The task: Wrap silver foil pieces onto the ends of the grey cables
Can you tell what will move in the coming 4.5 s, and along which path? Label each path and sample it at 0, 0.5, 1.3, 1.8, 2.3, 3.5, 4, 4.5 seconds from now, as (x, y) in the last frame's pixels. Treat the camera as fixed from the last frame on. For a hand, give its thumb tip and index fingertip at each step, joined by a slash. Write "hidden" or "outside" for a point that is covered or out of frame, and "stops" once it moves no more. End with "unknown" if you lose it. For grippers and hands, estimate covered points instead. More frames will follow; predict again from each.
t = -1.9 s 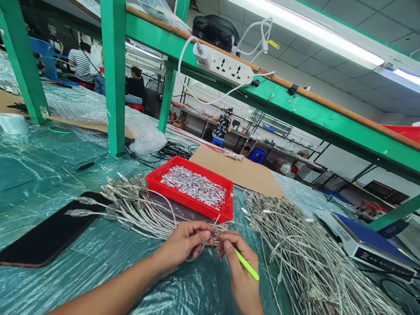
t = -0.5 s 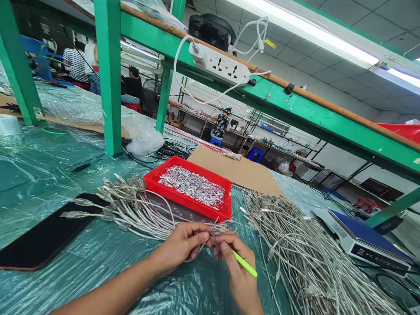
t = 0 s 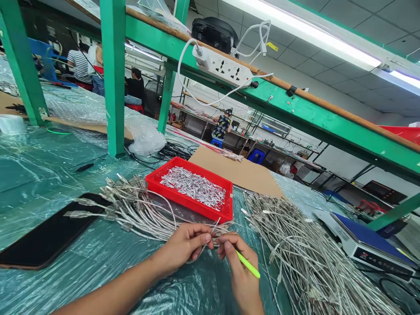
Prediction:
neon green pick tool: (247, 263) (247, 265) (243, 267) (242, 268) (240, 268) (232, 271) (235, 270) (234, 268)
right hand: (226, 241)/(218, 245) (227, 241)/(219, 245) (225, 244)/(216, 243) (224, 244)/(216, 243) (222, 246)/(214, 242) stops

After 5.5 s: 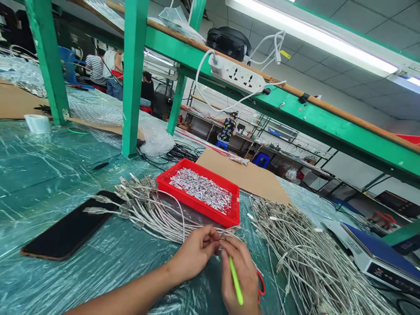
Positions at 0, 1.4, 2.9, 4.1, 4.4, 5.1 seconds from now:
neon green pick tool: (236, 280) (243, 258) (253, 270) (255, 268) (257, 266) (254, 271)
left hand: (221, 244)/(219, 243) (227, 241)/(223, 242) (224, 235)/(225, 244) (226, 240)/(224, 250) (226, 240)/(224, 251) (224, 239)/(221, 250)
right hand: (230, 254)/(224, 241) (226, 241)/(222, 240) (235, 245)/(228, 243) (235, 245)/(227, 249) (235, 245)/(227, 249) (232, 249)/(224, 252)

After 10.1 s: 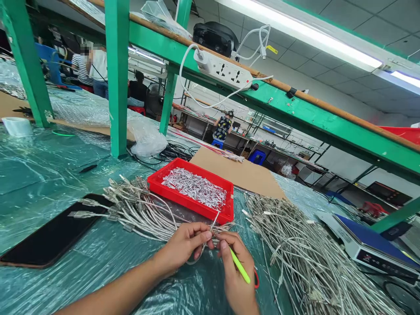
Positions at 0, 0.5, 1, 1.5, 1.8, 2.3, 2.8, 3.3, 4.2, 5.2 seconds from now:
left hand: (215, 232)/(215, 241) (215, 232)/(216, 242) (216, 232)/(214, 241) (216, 232)/(213, 244) (216, 234)/(215, 244) (218, 233)/(213, 245) (219, 237)/(212, 246) stops

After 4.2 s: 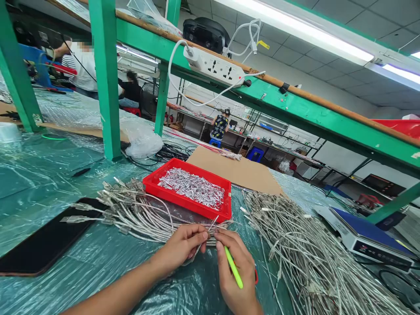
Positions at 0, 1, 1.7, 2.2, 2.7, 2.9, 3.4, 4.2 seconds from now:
neon green pick tool: (234, 266) (236, 266) (234, 263) (229, 276) (230, 278) (231, 280) (231, 279) (224, 262)
grey cable with stripped end: (203, 241) (203, 240) (204, 239) (207, 237) (206, 232) (207, 235) (207, 237) (201, 252)
left hand: (213, 232)/(206, 245) (214, 234)/(207, 246) (214, 234)/(207, 247) (212, 231)/(208, 248) (213, 232)/(212, 228) (213, 238)/(214, 235) (212, 236)/(208, 243) (210, 234)/(206, 240)
right hand: (221, 246)/(214, 236) (224, 245)/(217, 236) (224, 244)/(218, 233) (218, 251)/(210, 239) (219, 254)/(214, 241) (220, 255)/(213, 244) (221, 253)/(214, 242) (205, 250)/(203, 256)

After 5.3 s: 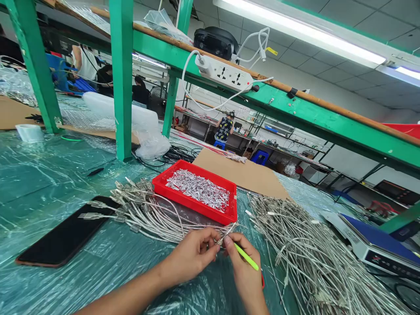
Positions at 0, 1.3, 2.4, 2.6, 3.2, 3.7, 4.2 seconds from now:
neon green pick tool: (246, 256) (244, 270) (247, 253) (248, 257) (248, 255) (260, 253) (248, 258)
grey cable with stripped end: (216, 244) (209, 231) (217, 238) (220, 240) (219, 239) (224, 249) (221, 243)
left hand: (224, 248)/(224, 247) (216, 228)/(216, 237) (224, 239)/(222, 253) (225, 243)/(224, 256) (224, 241)/(224, 255) (229, 253)/(229, 261) (227, 245)/(226, 259)
right hand: (226, 239)/(223, 244) (231, 244)/(226, 240) (228, 238)/(224, 238) (225, 240)/(225, 246) (228, 241)/(226, 240) (240, 233)/(241, 238) (229, 241)/(228, 244)

